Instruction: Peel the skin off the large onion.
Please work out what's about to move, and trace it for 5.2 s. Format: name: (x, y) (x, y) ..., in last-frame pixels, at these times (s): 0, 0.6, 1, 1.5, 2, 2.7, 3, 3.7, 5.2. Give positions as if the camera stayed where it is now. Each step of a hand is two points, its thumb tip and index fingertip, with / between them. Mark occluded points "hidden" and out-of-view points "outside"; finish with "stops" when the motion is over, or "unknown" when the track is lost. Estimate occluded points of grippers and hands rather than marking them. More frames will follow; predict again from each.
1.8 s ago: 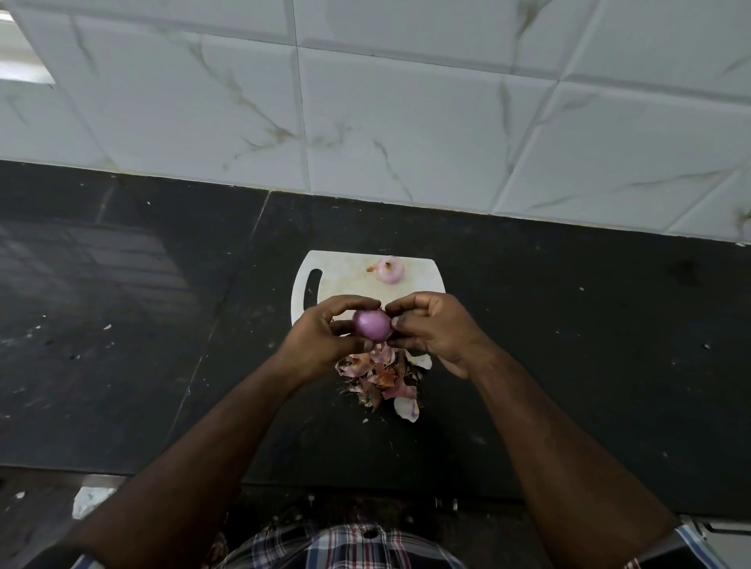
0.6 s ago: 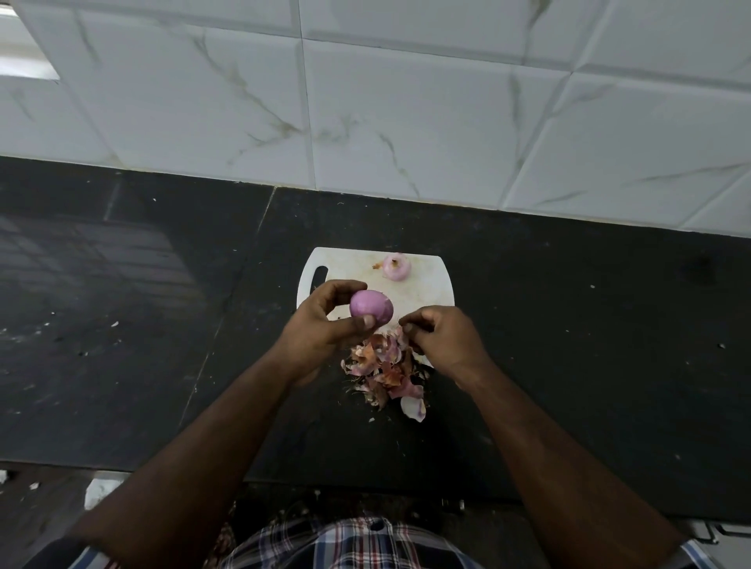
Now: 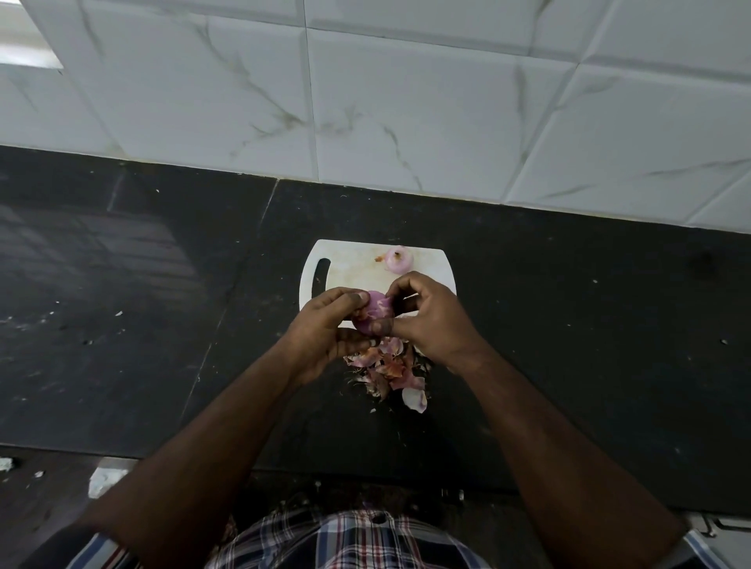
large purple onion: (373, 312) (377, 317) (374, 302) (371, 310) (372, 306) (368, 305) (363, 300) (356, 292) (372, 303)
left hand: (364, 299)/(375, 304) (366, 302)/(377, 310) (357, 288)/(379, 288) (366, 284)/(381, 307) (373, 282)/(368, 311) (360, 276)/(373, 322) (352, 276)/(376, 323) (343, 266)/(370, 312) (370, 277)/(380, 295)
right hand: (366, 328)/(386, 302) (398, 312)/(406, 310) (395, 334)/(397, 321) (372, 316)/(381, 292) (370, 321)/(383, 295) (387, 308)/(394, 303) (397, 304)/(387, 298) (392, 318)/(391, 306) (385, 309)/(382, 280)

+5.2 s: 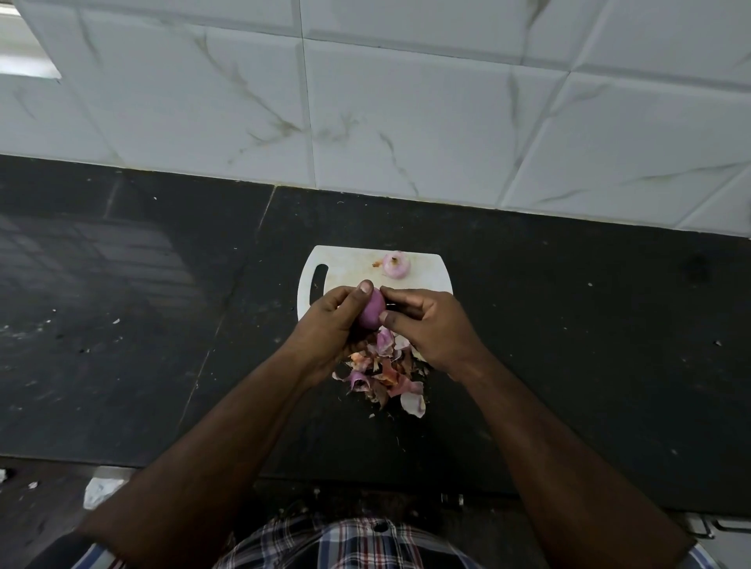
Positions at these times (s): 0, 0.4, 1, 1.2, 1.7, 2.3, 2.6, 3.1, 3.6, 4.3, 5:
large purple onion: (370, 309) (375, 309) (377, 314) (379, 314) (366, 306) (366, 310) (362, 307) (369, 311) (379, 314) (367, 320) (390, 304)
left hand: (368, 283)/(378, 300) (378, 283)/(380, 298) (380, 291)/(380, 300) (378, 291)/(382, 299) (353, 277)/(383, 302) (353, 279)/(386, 324) (348, 277)/(384, 319) (355, 280)/(384, 307) (365, 282)/(394, 305) (352, 284)/(379, 331) (346, 269)/(359, 285)
right hand: (383, 314)/(380, 286) (383, 315)/(378, 291) (388, 314)/(386, 299) (397, 309)/(386, 297) (403, 322)/(400, 317) (391, 311)/(385, 311) (392, 306)/(389, 306) (403, 302)/(397, 319) (404, 312)/(394, 318) (391, 304)/(386, 285) (398, 270)/(367, 284)

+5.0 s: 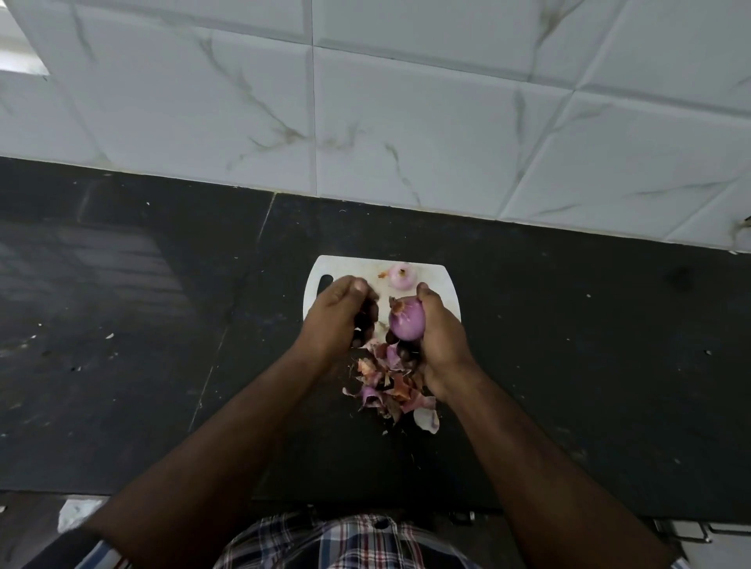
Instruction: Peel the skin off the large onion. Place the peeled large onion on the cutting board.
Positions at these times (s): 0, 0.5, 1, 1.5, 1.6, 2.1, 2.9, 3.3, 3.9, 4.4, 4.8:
large purple onion: (407, 319) (372, 338) (366, 277) (359, 273) (358, 277) (347, 274) (331, 280) (330, 283) (335, 286) (342, 290) (343, 293)
small pale pink onion: (402, 277) (402, 277) (402, 277) (402, 277) (402, 277) (340, 250) (316, 257) (317, 259) (323, 261) (331, 264) (354, 275)
pile of onion skins: (391, 382) (391, 382) (391, 382) (391, 382) (391, 382) (391, 382) (394, 403) (390, 394) (383, 397) (376, 401) (376, 401)
left hand: (364, 284)/(378, 300) (370, 316)/(366, 326) (367, 266)/(361, 273) (367, 274)/(355, 268) (370, 287)/(358, 268) (345, 257)/(339, 244) (315, 255)/(314, 256) (316, 260)/(313, 257) (323, 261)/(318, 258) (335, 266)/(327, 261) (365, 281)/(350, 264)
right hand: (416, 285)/(384, 299) (397, 307)/(365, 329) (432, 314)/(437, 303) (413, 304)/(423, 279) (406, 285)/(415, 261) (396, 259)/(395, 247) (348, 353)/(330, 336) (374, 320)/(372, 295) (392, 364)/(375, 341) (378, 336)/(372, 308) (379, 364)/(367, 336)

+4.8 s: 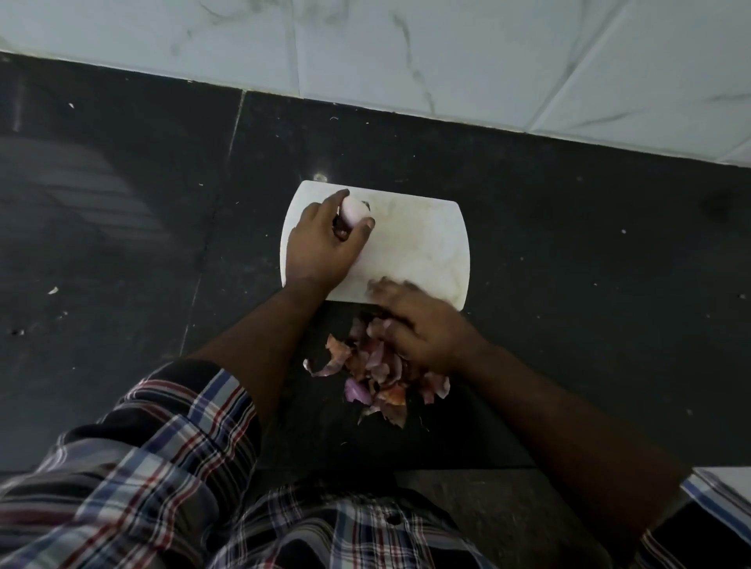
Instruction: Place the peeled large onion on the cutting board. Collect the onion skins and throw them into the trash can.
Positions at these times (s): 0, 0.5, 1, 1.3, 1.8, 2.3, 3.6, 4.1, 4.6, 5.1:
small pale pink onion: (354, 211) (383, 232) (390, 226) stops
pile of onion skins: (378, 367) (378, 367) (378, 367) (378, 367) (377, 367) (378, 372) (368, 368) (357, 364) (369, 361) (323, 337)
left hand: (369, 220)/(348, 195) (399, 263)/(374, 191) (340, 293)/(331, 208) (340, 285)/(312, 207) (351, 318)/(352, 288) (341, 396)/(341, 305) (366, 360)/(368, 350) (337, 373)/(359, 370) (338, 320)/(352, 315) (348, 294)/(358, 302)
right hand: (386, 322)/(371, 288) (437, 323)/(438, 297) (446, 311)/(452, 285) (466, 306)/(473, 290) (397, 322)/(400, 295) (390, 431)/(440, 345) (357, 394)/(372, 317) (348, 372)/(360, 332) (387, 347)/(374, 338) (318, 334)/(326, 316)

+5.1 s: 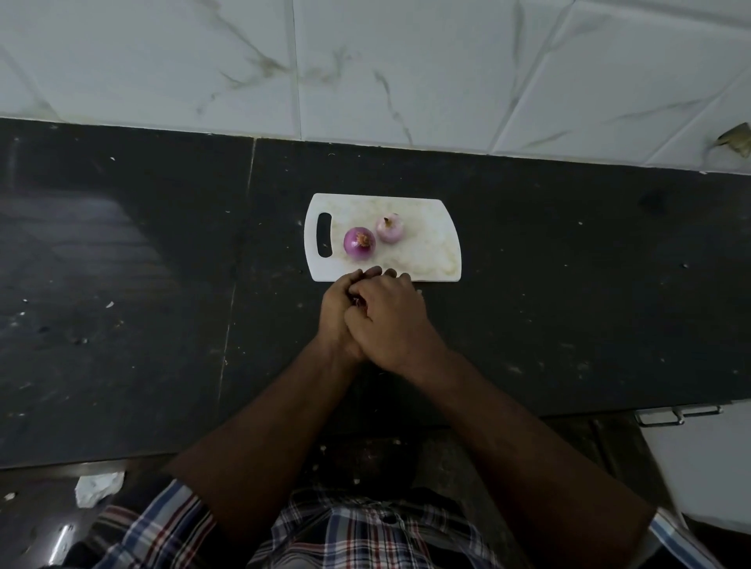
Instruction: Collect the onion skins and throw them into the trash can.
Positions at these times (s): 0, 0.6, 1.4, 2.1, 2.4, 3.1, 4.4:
pile of onion skins: (357, 303) (348, 312) (306, 303) (312, 306) (302, 315) (317, 393) (374, 461)
left hand: (368, 276)/(379, 277) (354, 283)/(372, 274) (302, 282)/(313, 272) (309, 284)/(322, 276) (298, 290)/(310, 282) (313, 365)/(331, 360) (380, 435)/(406, 433)
right hand: (351, 303)/(352, 295) (347, 286)/(348, 244) (357, 317)/(364, 291) (372, 332)/(390, 307) (389, 300)/(385, 279) (346, 333)/(323, 333) (370, 411)/(346, 424)

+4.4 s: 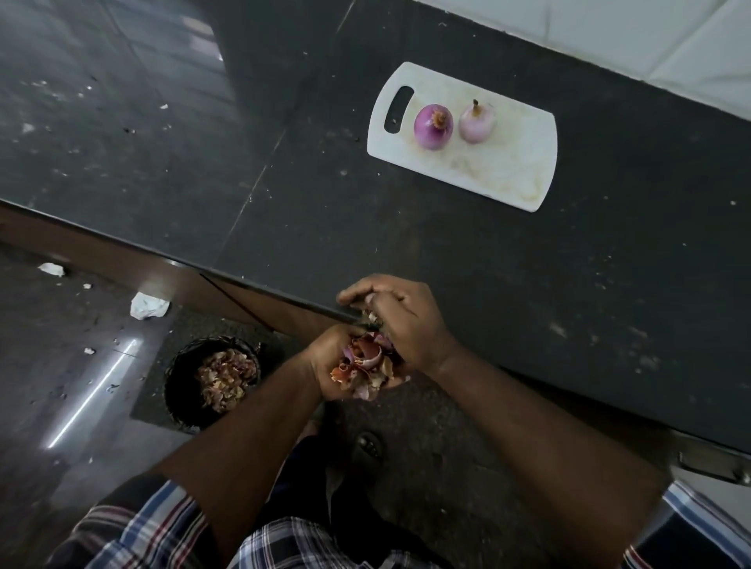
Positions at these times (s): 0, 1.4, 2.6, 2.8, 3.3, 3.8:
pile of onion skins: (365, 361) (349, 355) hidden hidden hidden (121, 406)
left hand: (378, 336)/(405, 343) (353, 332)/(384, 341) (357, 338)/(365, 332) (343, 364)/(360, 341) (193, 346)/(216, 340) (117, 391)/(148, 382)
right hand: (373, 295)/(344, 299) (385, 280)/(376, 251) (324, 360)/(317, 332) (318, 367)/(308, 336) (172, 373)/(160, 335) (116, 398)/(109, 386)

